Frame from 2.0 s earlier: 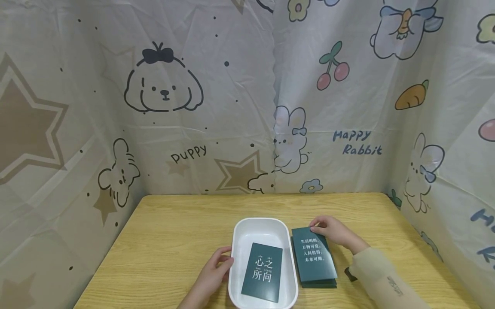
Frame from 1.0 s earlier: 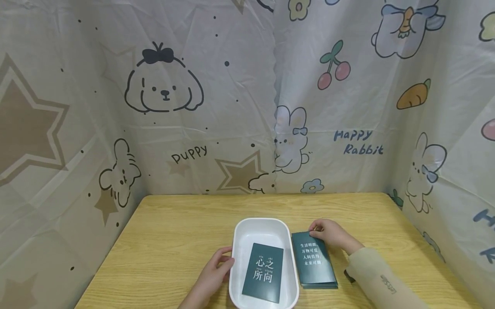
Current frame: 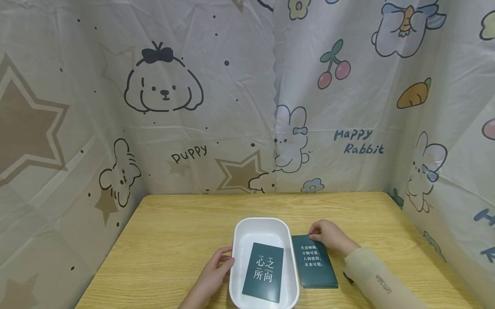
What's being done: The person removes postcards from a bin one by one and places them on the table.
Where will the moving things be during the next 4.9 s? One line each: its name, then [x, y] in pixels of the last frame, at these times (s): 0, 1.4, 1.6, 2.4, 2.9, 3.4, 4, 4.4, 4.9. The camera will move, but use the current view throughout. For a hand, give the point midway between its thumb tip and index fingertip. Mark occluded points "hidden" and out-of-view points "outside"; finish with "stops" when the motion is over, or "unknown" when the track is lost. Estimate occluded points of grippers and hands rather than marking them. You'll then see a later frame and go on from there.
right hand: [302, 233] [302, 232] [303, 230] [273, 232] [260, 244] [262, 250] stops

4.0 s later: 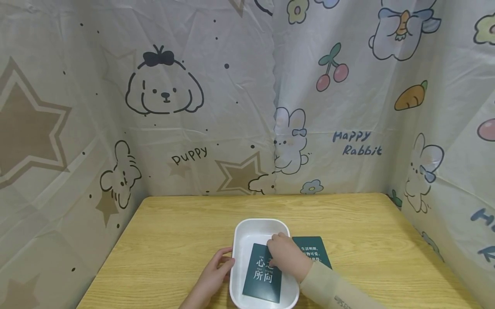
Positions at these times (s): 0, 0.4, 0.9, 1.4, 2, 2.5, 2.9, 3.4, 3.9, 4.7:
green postcard with four large characters 心之所向: [263, 272] [263, 271] [263, 271] [263, 273] [263, 269] [281, 245] [298, 237] [316, 246] [319, 258] [314, 259]
right hand: [263, 254] [263, 253] [263, 252] [260, 247] [263, 238] [282, 217] [299, 210] [310, 218] [307, 229] [301, 230]

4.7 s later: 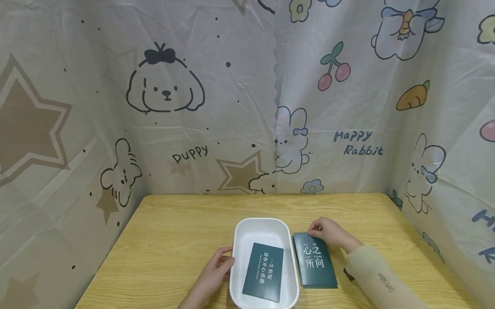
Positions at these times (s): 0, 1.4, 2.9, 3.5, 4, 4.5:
right hand: [301, 230] [300, 233] [275, 228] [260, 245] [261, 251] [262, 252]

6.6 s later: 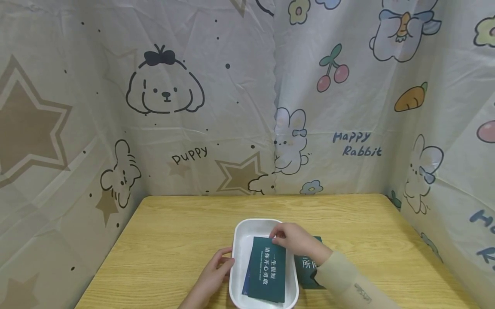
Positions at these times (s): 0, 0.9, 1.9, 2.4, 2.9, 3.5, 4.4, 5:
green postcard with sideways white text: [268, 269] [295, 236] [315, 255] stops
right hand: [266, 236] [297, 210] [306, 225] [304, 229] [303, 231] [303, 232] [295, 228] [271, 237]

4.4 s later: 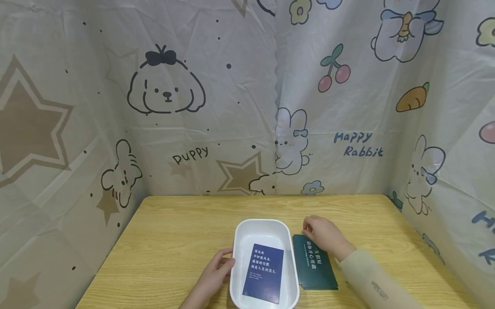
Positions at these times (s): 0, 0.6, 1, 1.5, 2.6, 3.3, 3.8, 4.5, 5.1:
blue postcard with white text: [264, 273] [264, 273] [264, 273] [263, 273] [264, 270] [265, 267] [279, 244] [317, 242] [319, 249]
right hand: [296, 228] [271, 238] [263, 250] [264, 253] [261, 246] [265, 237] [283, 217] [310, 211] [310, 220]

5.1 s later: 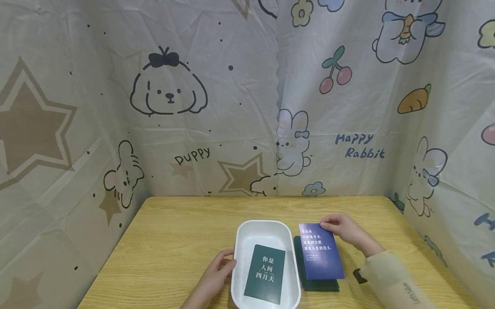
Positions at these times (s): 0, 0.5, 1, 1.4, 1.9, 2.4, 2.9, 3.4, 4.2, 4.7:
blue postcard with white text: [321, 251] [318, 255] [316, 258] [317, 260] [317, 261] [316, 260] [316, 262] [317, 254] stops
right hand: [312, 221] [308, 226] [307, 230] [308, 233] [309, 234] [310, 235] [309, 235] [305, 227] [264, 244] [260, 252]

